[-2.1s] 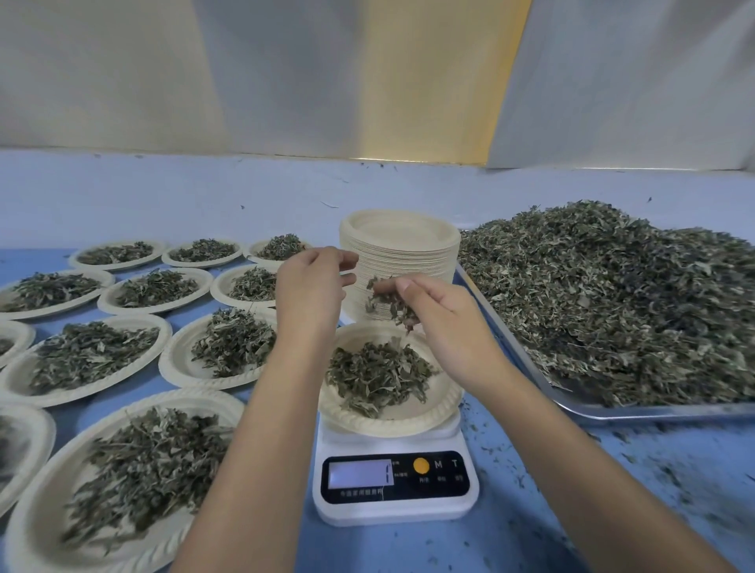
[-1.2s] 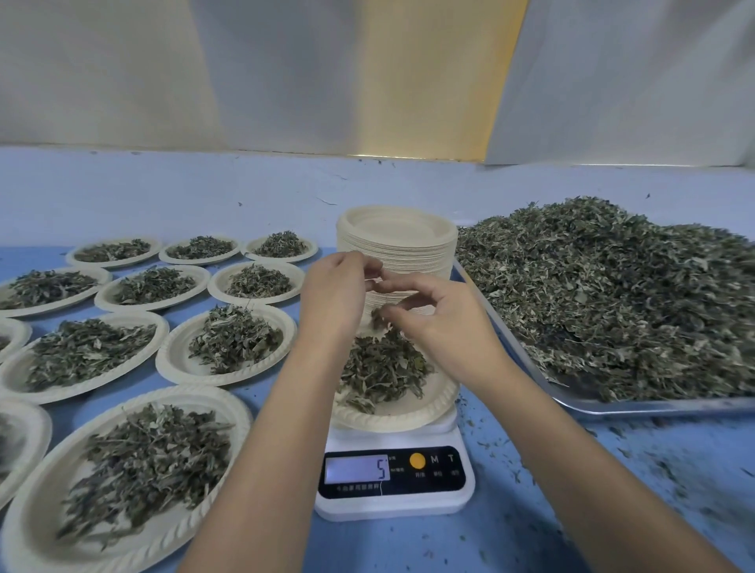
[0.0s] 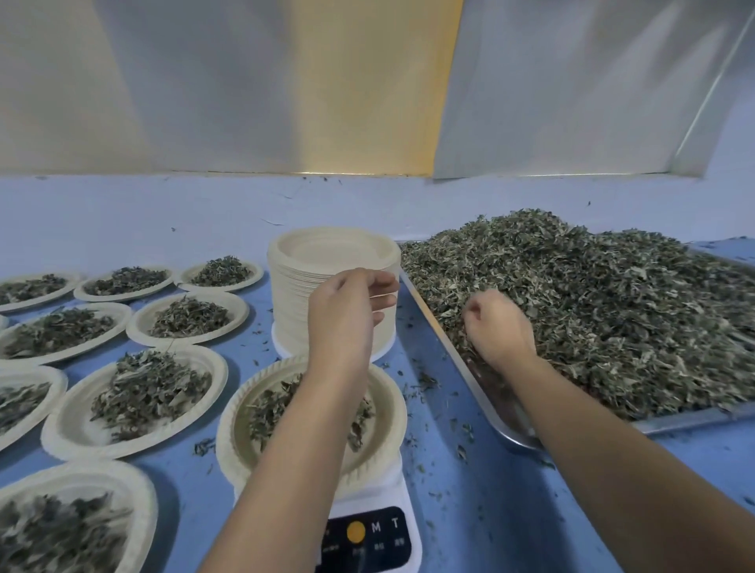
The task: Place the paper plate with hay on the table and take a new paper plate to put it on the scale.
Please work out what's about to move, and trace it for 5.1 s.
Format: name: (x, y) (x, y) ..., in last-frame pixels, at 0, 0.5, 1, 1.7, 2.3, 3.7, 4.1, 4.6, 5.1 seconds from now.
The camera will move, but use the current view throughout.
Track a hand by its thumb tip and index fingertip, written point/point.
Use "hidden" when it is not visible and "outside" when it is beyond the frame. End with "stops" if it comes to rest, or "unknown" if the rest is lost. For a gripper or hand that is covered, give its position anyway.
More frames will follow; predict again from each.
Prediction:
bunch of dried green hay: hidden hidden hidden (480, 318) (348, 301) (315, 324) (315, 324) (300, 308) (308, 304)
left hand: (366, 277)/(392, 275) (350, 276)/(380, 274) (340, 276)/(368, 273) (337, 270)/(366, 266) (293, 298)/(317, 296) (232, 302)/(249, 299) (226, 303)/(243, 300) (266, 316)/(265, 295) (250, 319)/(247, 295)
right hand: (474, 308)/(465, 309) (453, 310)/(461, 306) (449, 320)/(453, 302) (495, 293)/(495, 291) (341, 266)/(327, 274) (299, 300)/(284, 313) (304, 291)/(286, 298) (304, 273)/(276, 268) (305, 272)/(275, 273)

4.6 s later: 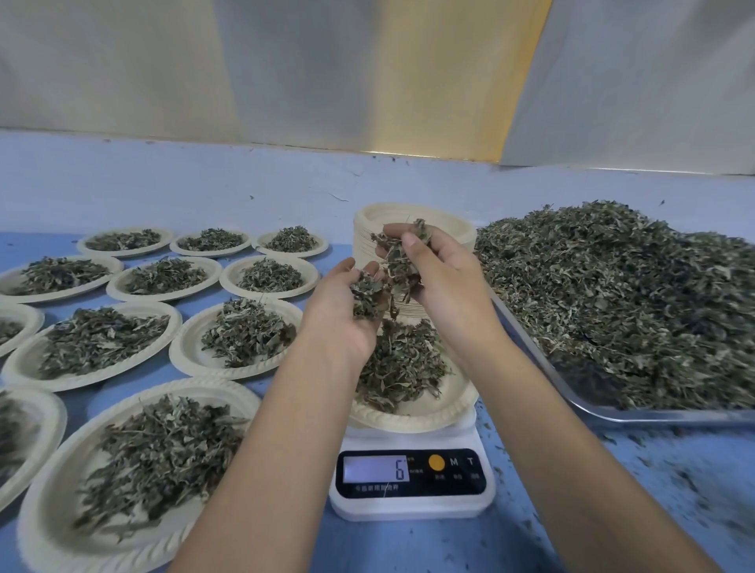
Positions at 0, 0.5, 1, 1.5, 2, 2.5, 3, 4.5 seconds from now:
beige paper plate: (405, 375) (405, 375) (405, 375) (405, 375) (405, 375) (405, 375) (405, 375) (350, 348)
bunch of dried green hay: (399, 366) (399, 366) (399, 366) (399, 366) (399, 366) (399, 366) (399, 366) (346, 335)
bunch of dried green hay: (395, 269) (402, 267) (403, 269) (562, 293) hidden hidden hidden hidden
left hand: (361, 274)/(363, 255) (345, 276)/(345, 255) (391, 263)/(404, 248) (537, 273)/(565, 274) (571, 275)/(565, 291) (578, 293)/(575, 307) (533, 298)/(550, 295) (298, 316)/(306, 290)
right hand: (405, 237)/(382, 231) (408, 236)/(382, 235) (412, 230)/(388, 225) (597, 249)/(559, 268) (603, 317)/(582, 286) (584, 318)/(576, 298) (547, 296)/(530, 273) (404, 292)/(385, 276)

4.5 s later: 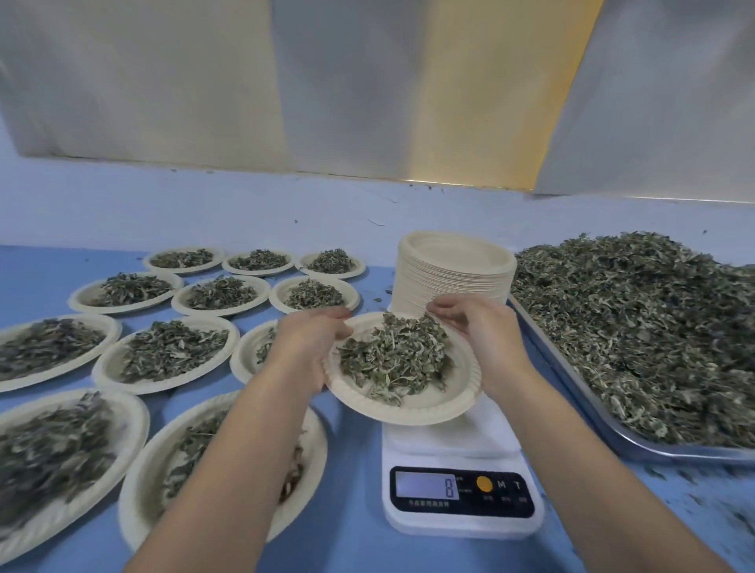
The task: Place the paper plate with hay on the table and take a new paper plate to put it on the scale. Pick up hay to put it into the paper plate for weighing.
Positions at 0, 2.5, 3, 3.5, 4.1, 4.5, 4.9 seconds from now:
beige paper plate: (402, 367) hidden outside hidden hidden hidden hidden
bunch of dried green hay: (396, 356) hidden outside hidden hidden hidden hidden
left hand: (349, 335)/(356, 311) (67, 257)/(100, 246) (151, 230)/(182, 214) (400, 252)/(430, 240) (391, 281)/(420, 268) stops

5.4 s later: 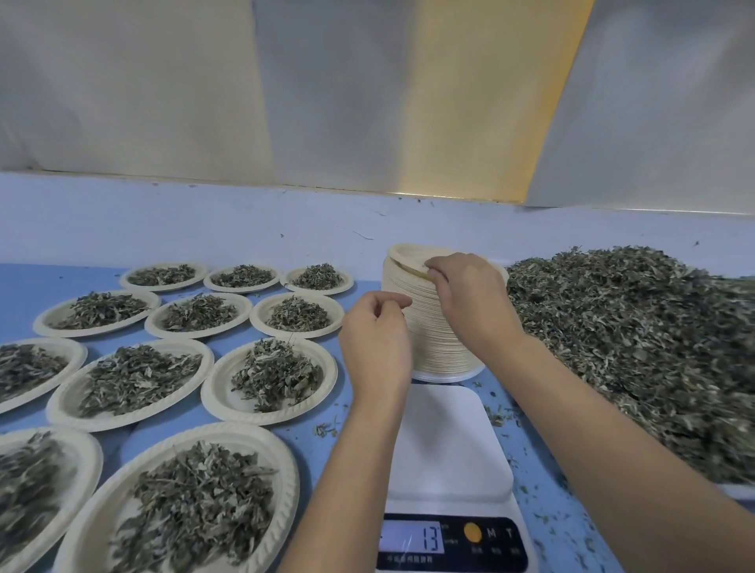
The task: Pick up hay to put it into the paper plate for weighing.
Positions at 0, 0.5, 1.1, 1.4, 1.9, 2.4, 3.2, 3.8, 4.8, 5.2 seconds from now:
beige paper plate: (446, 262) (404, 239) (428, 367) (438, 411) (432, 431) (440, 432) stops
left hand: (385, 308)/(412, 298) (357, 273)/(362, 296) (325, 305)/(340, 345) (337, 351)/(355, 388) (332, 365)/(345, 406) (391, 332)/(399, 357) (568, 316)/(600, 345) (577, 319)/(615, 349) (540, 306)/(578, 334) (536, 306)/(576, 336)
right hand: (438, 264)/(431, 262) (392, 313)/(381, 305) (543, 341)/(506, 329) (548, 367)/(504, 378) (529, 378)/(487, 391) (592, 340)/(556, 336) (562, 375)/(548, 383) (603, 367)/(646, 362) (548, 365)/(548, 328) (556, 357)/(568, 351)

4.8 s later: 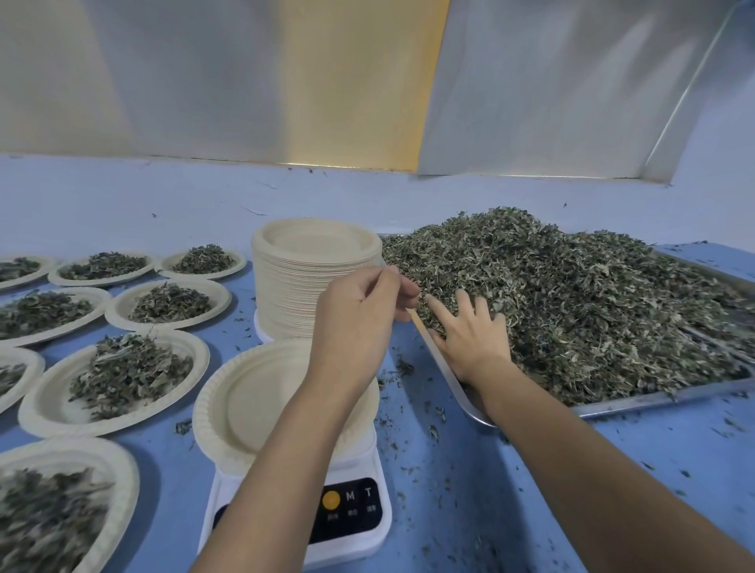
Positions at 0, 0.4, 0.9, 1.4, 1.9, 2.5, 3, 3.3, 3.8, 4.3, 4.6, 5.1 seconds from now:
bunch of dried green hay: hidden hidden hidden hidden hidden (468, 323) (476, 314) (471, 283) (316, 297) (275, 349) (279, 348) (267, 337)
left hand: (389, 266)/(421, 290) (386, 266)/(420, 292) (387, 269)/(419, 295) (389, 272)/(419, 297) (391, 277)/(421, 301) (401, 300)/(432, 319) (393, 299)/(424, 315) (374, 294)/(396, 297) (259, 263)/(299, 280) (243, 279)/(280, 291) (238, 292)/(263, 299) (184, 285)/(204, 290)
right hand: (430, 325)/(429, 289) (436, 316)/(447, 310) (444, 320)/(461, 309) (434, 318)/(444, 300) (455, 323)/(452, 313) (482, 297)/(479, 296) (492, 289)/(487, 288) (488, 265)/(475, 256) (318, 263)/(311, 264) (249, 319)/(236, 313) (254, 314)/(246, 310) (277, 310)/(272, 312)

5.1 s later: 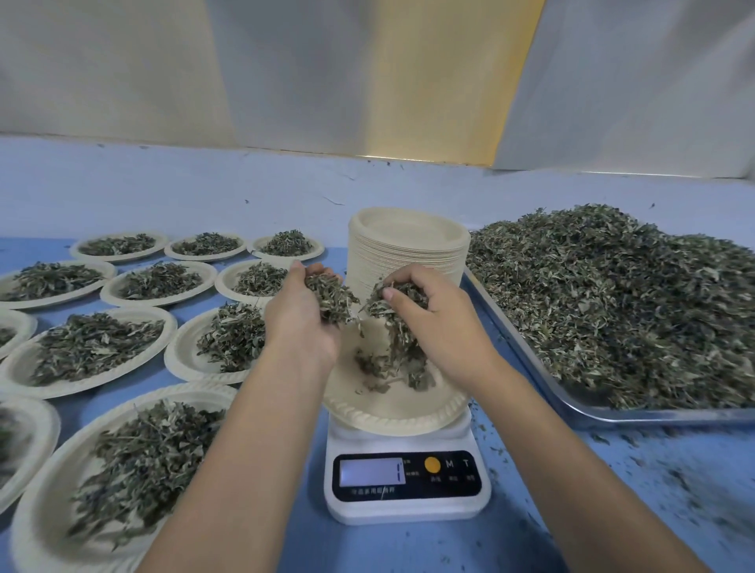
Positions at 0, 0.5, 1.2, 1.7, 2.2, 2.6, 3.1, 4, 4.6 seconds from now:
bunch of dried green hay: (372, 313) (339, 297) (329, 297) (322, 295) (352, 298) (357, 297) (342, 300) (323, 296) (332, 297)
left hand: (300, 262)/(321, 267) (291, 256)/(314, 259) (290, 263)/(309, 262) (293, 263)/(313, 263) (329, 262)/(356, 265) (336, 262)/(360, 267) (306, 264)/(328, 267) (299, 263)/(320, 263) (312, 263)/(332, 265)
right hand: (385, 289)/(380, 290) (381, 285)/(373, 297) (384, 280)/(380, 290) (390, 291)/(377, 288) (347, 310)/(347, 269) (363, 313)/(355, 280) (403, 297)/(390, 259) (378, 297)/(372, 272) (380, 302)/(370, 276)

